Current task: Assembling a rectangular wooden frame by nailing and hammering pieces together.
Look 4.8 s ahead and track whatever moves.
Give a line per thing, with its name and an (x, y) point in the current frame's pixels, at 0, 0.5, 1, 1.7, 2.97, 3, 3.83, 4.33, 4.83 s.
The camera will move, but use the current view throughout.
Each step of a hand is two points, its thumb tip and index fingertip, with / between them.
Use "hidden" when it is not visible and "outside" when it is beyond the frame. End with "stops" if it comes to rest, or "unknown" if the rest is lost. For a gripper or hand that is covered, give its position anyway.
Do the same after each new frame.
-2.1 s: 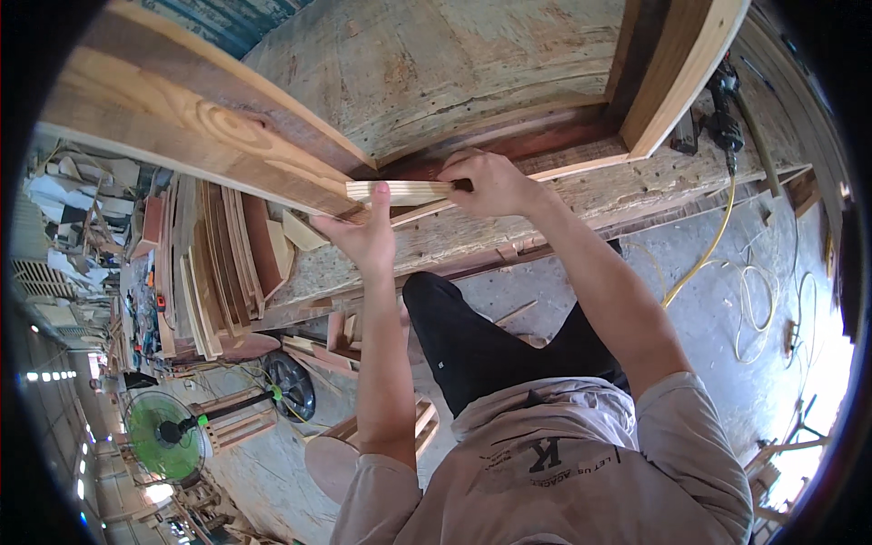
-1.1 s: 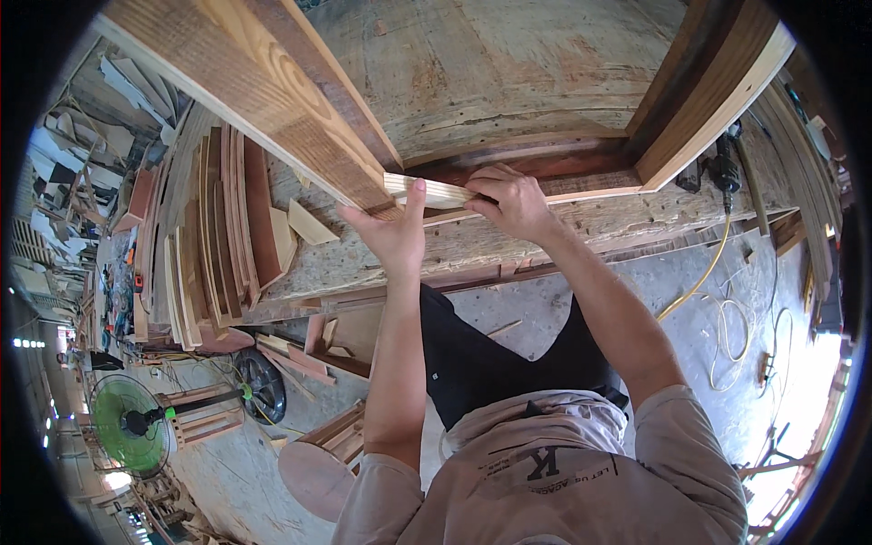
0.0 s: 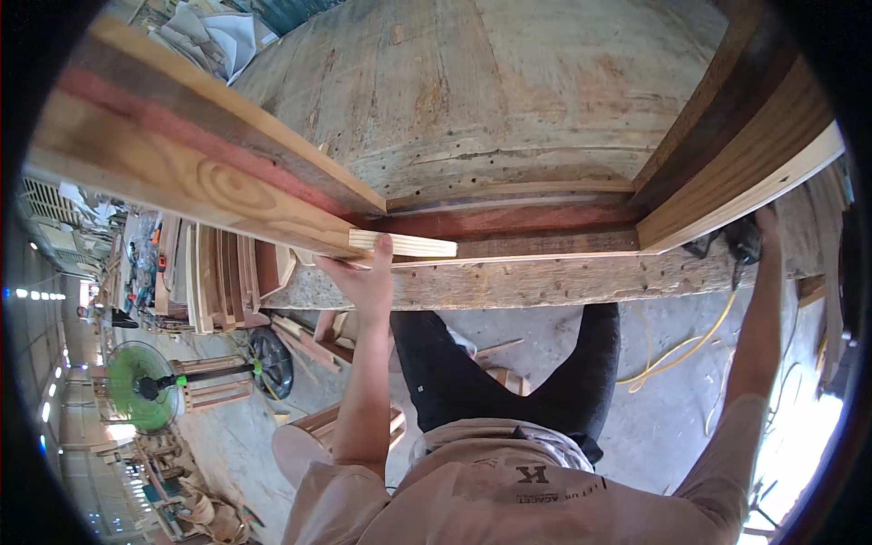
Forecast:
rectangular wooden frame: (504, 221) (504, 221) (504, 221) (504, 221) (504, 221) (504, 221) (254, 124) (586, 219) (638, 218)
pale mitred wooden brace: (403, 245) (386, 252) (387, 251) (367, 254) (367, 244) stops
black JOK pneumatic nail gun: (737, 238) (735, 402) (416, 295) (418, 262) (387, 286) (391, 282) (428, 291) (634, 411) (615, 395)
left hand: (386, 233)/(320, 228) (395, 225)/(340, 225) (407, 225)/(343, 216) (398, 227)/(345, 226) (252, 202)/(197, 181) (233, 180)/(178, 161) (213, 163)/(195, 133) (190, 139)/(246, 55) outside
right hand: (750, 207)/(746, 212) (757, 424)/(759, 375) (513, 295)/(519, 281) (508, 290)/(511, 268) (507, 307)/(463, 293) (503, 302)/(459, 291) (495, 312)/(461, 298) (606, 423)/(604, 375) (604, 396)/(600, 361)

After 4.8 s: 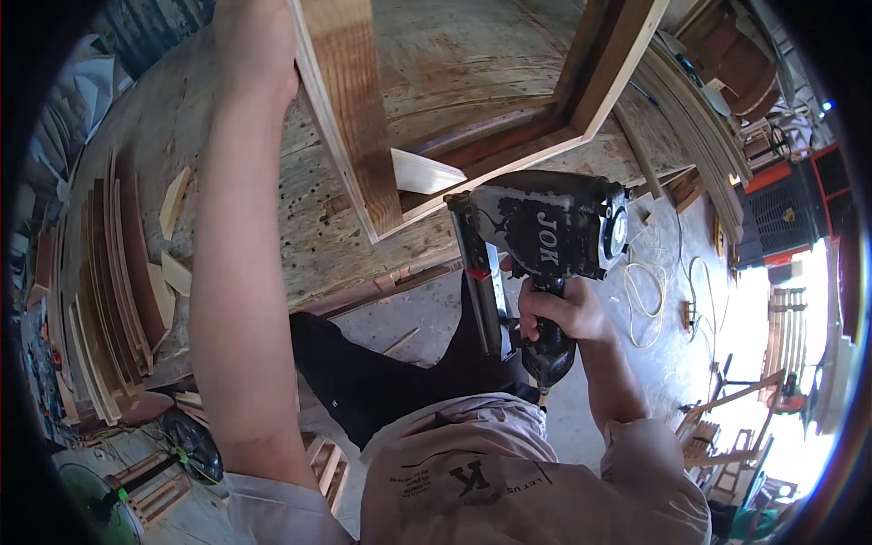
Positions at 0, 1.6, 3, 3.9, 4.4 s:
rectangular wooden frame: (490, 150) (484, 137) (496, 141) (476, 171) (434, 165)
black JOK pneumatic nail gun: (538, 259) (540, 236) (496, 245) (622, 283) (627, 215)
left hand: outside outside outside (255, 7)/outside unknown
right hand: (526, 299)/(505, 270) (546, 271)/(508, 243) (519, 271)/(476, 248) (660, 286)/(634, 266) (656, 215)/(618, 195)

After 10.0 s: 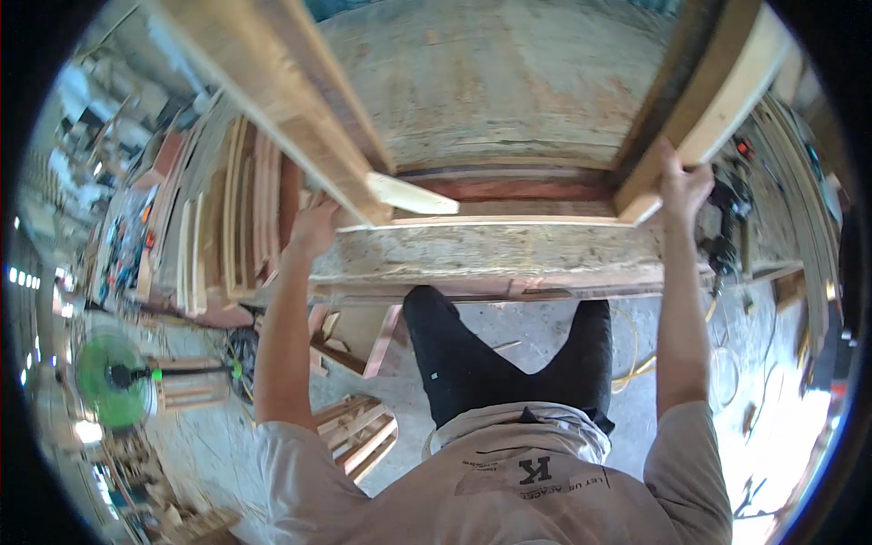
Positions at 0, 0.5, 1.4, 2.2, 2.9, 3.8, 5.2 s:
rectangular wooden frame: (504, 193) (534, 191) (499, 189) stops
pale mitred wooden brace: (324, 207) (430, 273) (615, 188) (607, 192) (607, 193) (610, 192) (637, 186)
black JOK pneumatic nail gun: (725, 218) (725, 218) (725, 218) (725, 218) (721, 210) (704, 270) (557, 191)
left hand: (328, 227)/(337, 195) (420, 295)/(407, 261) (608, 206)/(595, 180) (574, 213)/(569, 198) (575, 217)/(566, 199) (579, 214)/(577, 197) (527, 207)/(552, 208)
right hand: (661, 141)/(672, 144) (652, 140)/(669, 137) (634, 321)/(631, 318) (683, 313)/(682, 307) (719, 220)/(718, 227) (657, 356)/(664, 343) (530, 278)/(585, 230)

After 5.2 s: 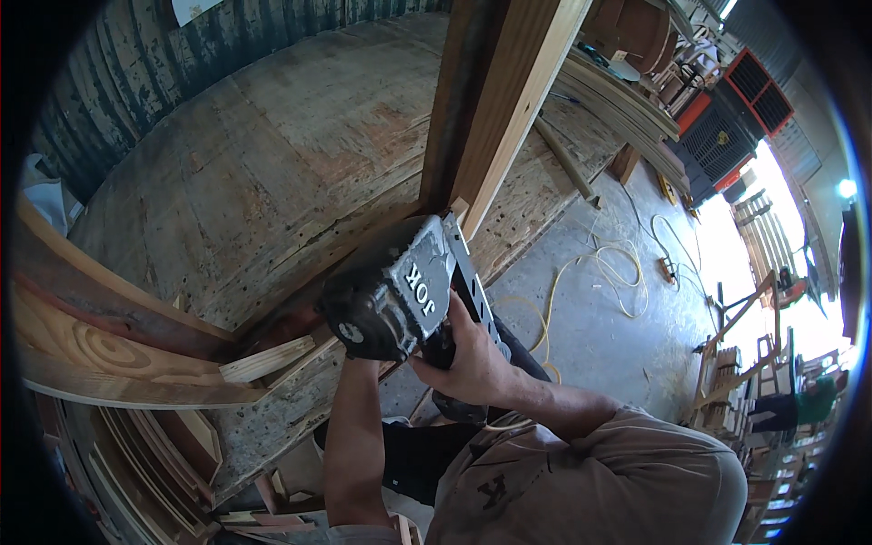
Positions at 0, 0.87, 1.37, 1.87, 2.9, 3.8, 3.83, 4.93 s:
pale mitred wooden brace: (458, 208) (463, 203) (463, 202) hidden hidden (447, 241) stops
black JOK pneumatic nail gun: (409, 300) (412, 294) (410, 288) (491, 278) (392, 269) (443, 269) (439, 289) (408, 290)
left hand: (367, 287)/(388, 271) (346, 286)/(373, 267) (352, 279)/(378, 258) (409, 257)/(412, 249) (348, 251)/(349, 238) (346, 248)/(346, 237) (346, 249)/(346, 238) (344, 281)/(323, 254)
right hand: (422, 361)/(439, 286) (425, 358)/(447, 279) (416, 354)/(439, 278) (476, 350)/(479, 315) (445, 292)/(458, 295) (473, 334)/(470, 298) (473, 345)/(467, 302) (397, 347)/(420, 298)

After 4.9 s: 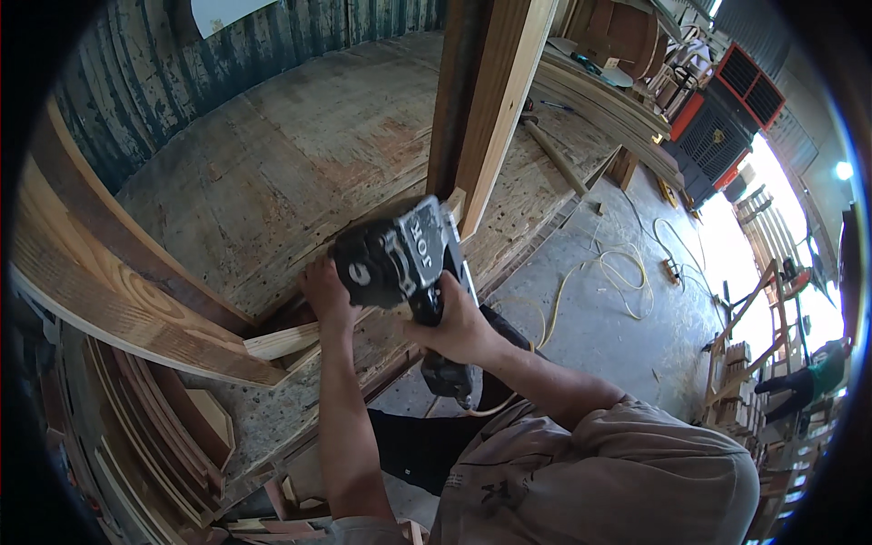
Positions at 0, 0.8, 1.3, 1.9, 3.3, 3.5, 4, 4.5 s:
black JOK pneumatic nail gun: (413, 272) (490, 299) (483, 289) (490, 281) (529, 296) (529, 293) stops
left hand: (353, 280)/(333, 255) (344, 258)/(326, 258) (345, 257)/(330, 258) (344, 255)/(332, 261) (360, 275)/(340, 265) stops
right hand: (404, 326)/(424, 284) (524, 334)/(508, 291) (520, 322)/(509, 284) (531, 312)/(508, 273) (523, 341)/(529, 346) (523, 339)/(532, 346) stops

